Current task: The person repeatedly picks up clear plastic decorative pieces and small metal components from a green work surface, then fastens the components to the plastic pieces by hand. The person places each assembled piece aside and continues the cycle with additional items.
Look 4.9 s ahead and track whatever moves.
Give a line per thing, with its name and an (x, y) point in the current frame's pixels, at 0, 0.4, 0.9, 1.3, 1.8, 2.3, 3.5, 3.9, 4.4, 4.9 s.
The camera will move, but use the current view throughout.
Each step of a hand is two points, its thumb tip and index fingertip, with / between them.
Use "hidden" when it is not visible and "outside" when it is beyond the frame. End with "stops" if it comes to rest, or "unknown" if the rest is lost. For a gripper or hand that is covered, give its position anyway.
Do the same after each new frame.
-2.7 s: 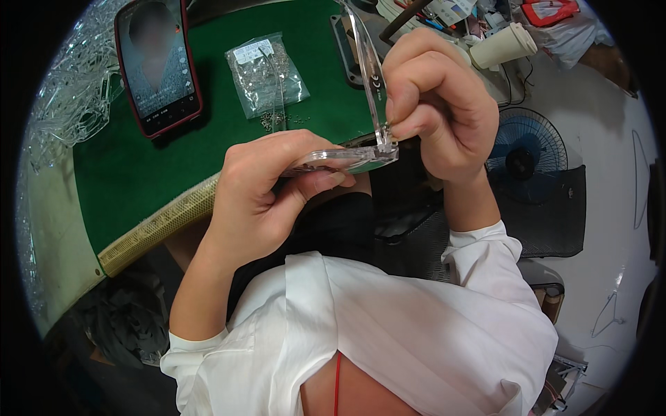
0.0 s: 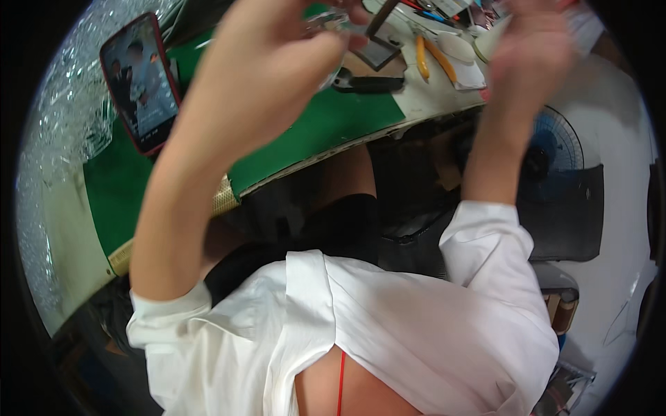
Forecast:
clear plastic eyeglass frame: (328, 23) (139, 285) (143, 281) (149, 287) (255, 202) (320, 180) (316, 181) (310, 178) stops
tiny metal screw: hidden hidden hidden hidden hidden (311, 167) (311, 173) (308, 160) (308, 159) (304, 149)
left hand: (337, 37)/outside (99, 253)/(66, 218) (104, 305)/(118, 248) (123, 323)/(115, 199) (244, 246)/(208, 107) (324, 205)/(296, 95) (317, 207)/(294, 95) (314, 207)/(291, 89) (313, 205)/(290, 88) (297, 203)/(295, 90)
right hand: (399, 11)/outside (309, 125)/(304, 120) (301, 130)/(299, 128) (290, 131)/(296, 123) (325, 108)/(331, 107) (302, 172)/(317, 137) (299, 173)/(313, 144) (300, 171)/(316, 143) (303, 180)/(319, 136) (298, 171)/(314, 129)

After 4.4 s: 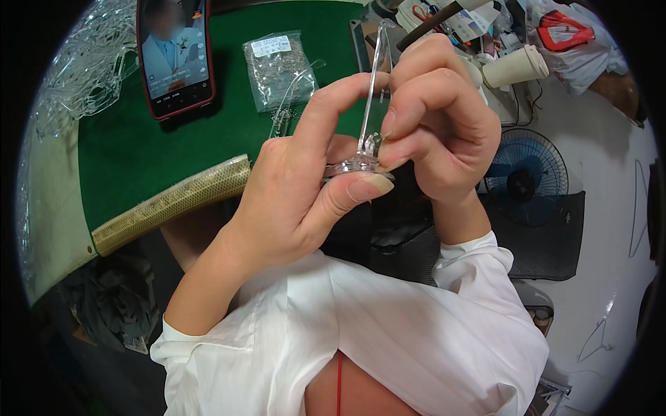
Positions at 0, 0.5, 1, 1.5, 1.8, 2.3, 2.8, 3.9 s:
clear plastic eyeglass frame: (354, 164) (357, 159) (360, 149) (357, 109) (408, 46) (457, 17) (457, 14) (43, 224)
left hand: (390, 181)/(354, 75) (383, 174)/(359, 78) (381, 156)/(359, 71) (379, 112)/(344, 31) (398, 68)/(389, 53) (450, 36)/(430, 34) (457, 32)/(437, 34) unknown
right hand: (369, 159)/(392, 122) (368, 149)/(387, 114) (373, 152)/(369, 91) (389, 90)/(378, 69) (441, 38)/(422, 29) (482, 6)/(473, 2) unknown

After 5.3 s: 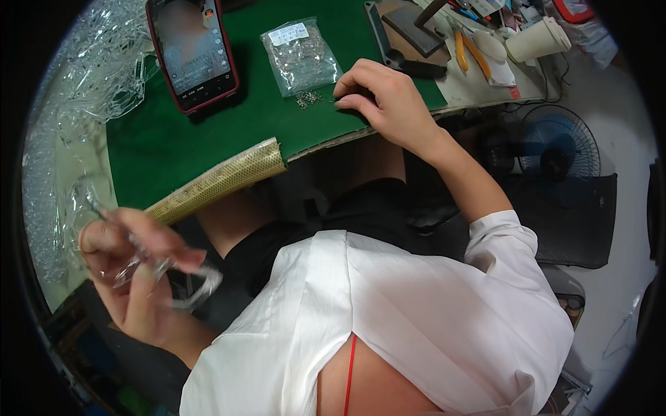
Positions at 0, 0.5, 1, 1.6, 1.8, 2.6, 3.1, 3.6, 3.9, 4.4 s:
clear plastic eyeglass frame: (156, 268) (198, 177) (347, 136) (285, 89) (294, 94) (369, 133) (368, 130) (369, 127) (372, 127) (375, 122)
tiny metal screw: hidden hidden hidden hidden hidden (425, 110) (421, 107) (421, 104) (425, 103) (423, 96)
left hand: (143, 258)/(118, 220) (210, 181)/(205, 149) (323, 142)/(352, 122) (285, 115)/(294, 86) (283, 121)/(294, 85) (354, 147)/(375, 130) (353, 144)/(367, 132) (350, 141)/(367, 128) (354, 136)/(371, 123) (355, 137)/(372, 123)
right hand: (347, 100)/(350, 91) (339, 100)/(348, 98) (391, 43)/(363, 61) (344, 104)/(350, 92) (337, 104)/(349, 100) (414, 117)/(425, 83) (413, 119)/(423, 85) (412, 111)/(423, 82) (413, 107)/(425, 80) (411, 98)/(422, 73)

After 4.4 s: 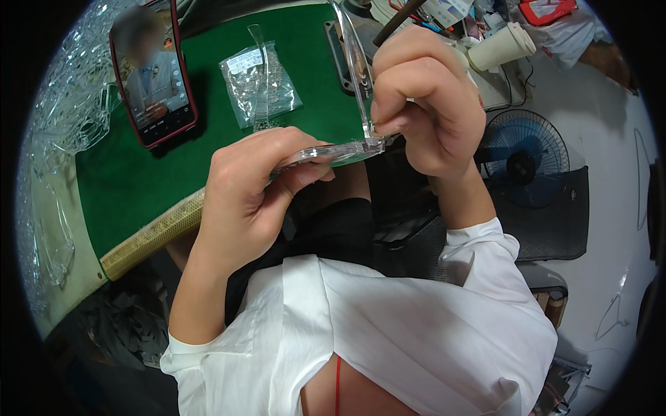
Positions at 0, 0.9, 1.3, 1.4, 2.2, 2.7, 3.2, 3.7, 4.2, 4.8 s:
clear plastic eyeglass frame: (328, 153) (330, 151) (328, 147) (329, 151) outside outside (365, 11) (138, 302) (135, 300) (157, 278)
left hand: (309, 169)/(324, 155) (314, 170)/(331, 157) (320, 168)/(331, 155) (317, 167)/(328, 156) (409, 16)/(411, 11) (427, 14)/(428, 10) (375, 45)/outside (84, 282)/(81, 211) (106, 369)/(97, 185) (113, 321)/(109, 171)
right hand: (360, 129)/(372, 101) (369, 113)/(376, 99) (369, 115)/(377, 100) (372, 116)/(379, 99) (483, 32)/(464, 35) unknown

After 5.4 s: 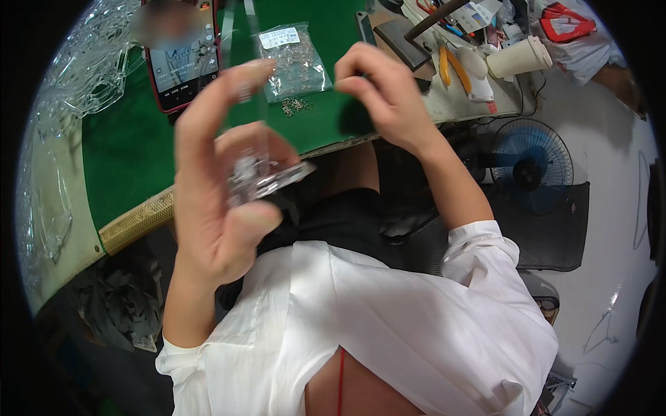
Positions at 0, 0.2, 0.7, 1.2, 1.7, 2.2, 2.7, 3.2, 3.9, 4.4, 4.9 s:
clear plastic eyeglass frame: (265, 179) (337, 163) (345, 159) (345, 158) (352, 152) (353, 141) (370, 79) (464, 22) (467, 8) (362, 32) (70, 328)
tiny metal screw: hidden (365, 145) (361, 137) (361, 129) (368, 127) (371, 112) hidden hidden hidden hidden hidden
left hand: (270, 214)/(225, 66) (366, 192)/(317, 65) (381, 185)/(336, 65) (373, 178)/(337, 69) (373, 165)/(344, 62) (380, 146)/(350, 55) (392, 92)/(352, 15) (436, 40)/(424, 34) (464, 22)/(444, 23) (352, 70)/(359, 51) (65, 322)/(71, 309)
right hand: (338, 90)/(344, 85) (356, 143)/(372, 109) (352, 144)/(370, 112) (357, 127)/(371, 110) (360, 124)/(373, 104) (365, 112)/(373, 94) (386, 81)/(379, 58) (480, 17)/(465, 7) unknown

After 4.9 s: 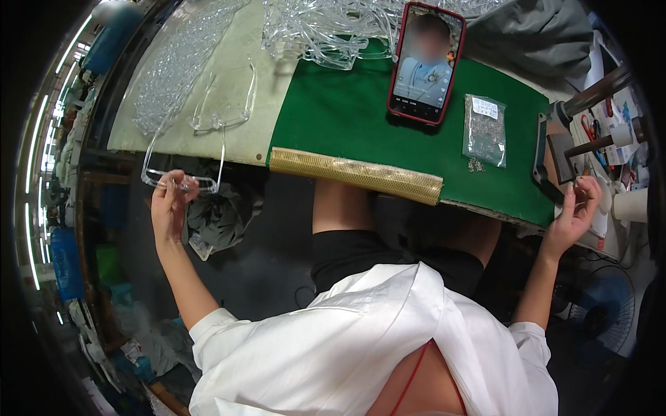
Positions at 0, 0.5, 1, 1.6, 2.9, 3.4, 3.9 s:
clear plastic eyeglass frame: (179, 181) (206, 122) (206, 122) (206, 122) (206, 122) hidden hidden
clear plastic eyeglass frame: hidden hidden (233, 8) (165, 115) (377, 190) (497, 214) (503, 223)
left hand: (170, 175)/(184, 171) (264, 2)/outside (223, 24)/(230, 15) (153, 94)/(175, 91) (380, 186)/(399, 169) (473, 215)/(507, 209) (484, 214)/(509, 211)
right hand: (572, 187)/(579, 181) (555, 192)/(561, 190) (555, 205)/(558, 205) (477, 201)/(477, 169) (487, 181)/(494, 179) (549, 208)/(549, 199) (540, 215)/(549, 209)

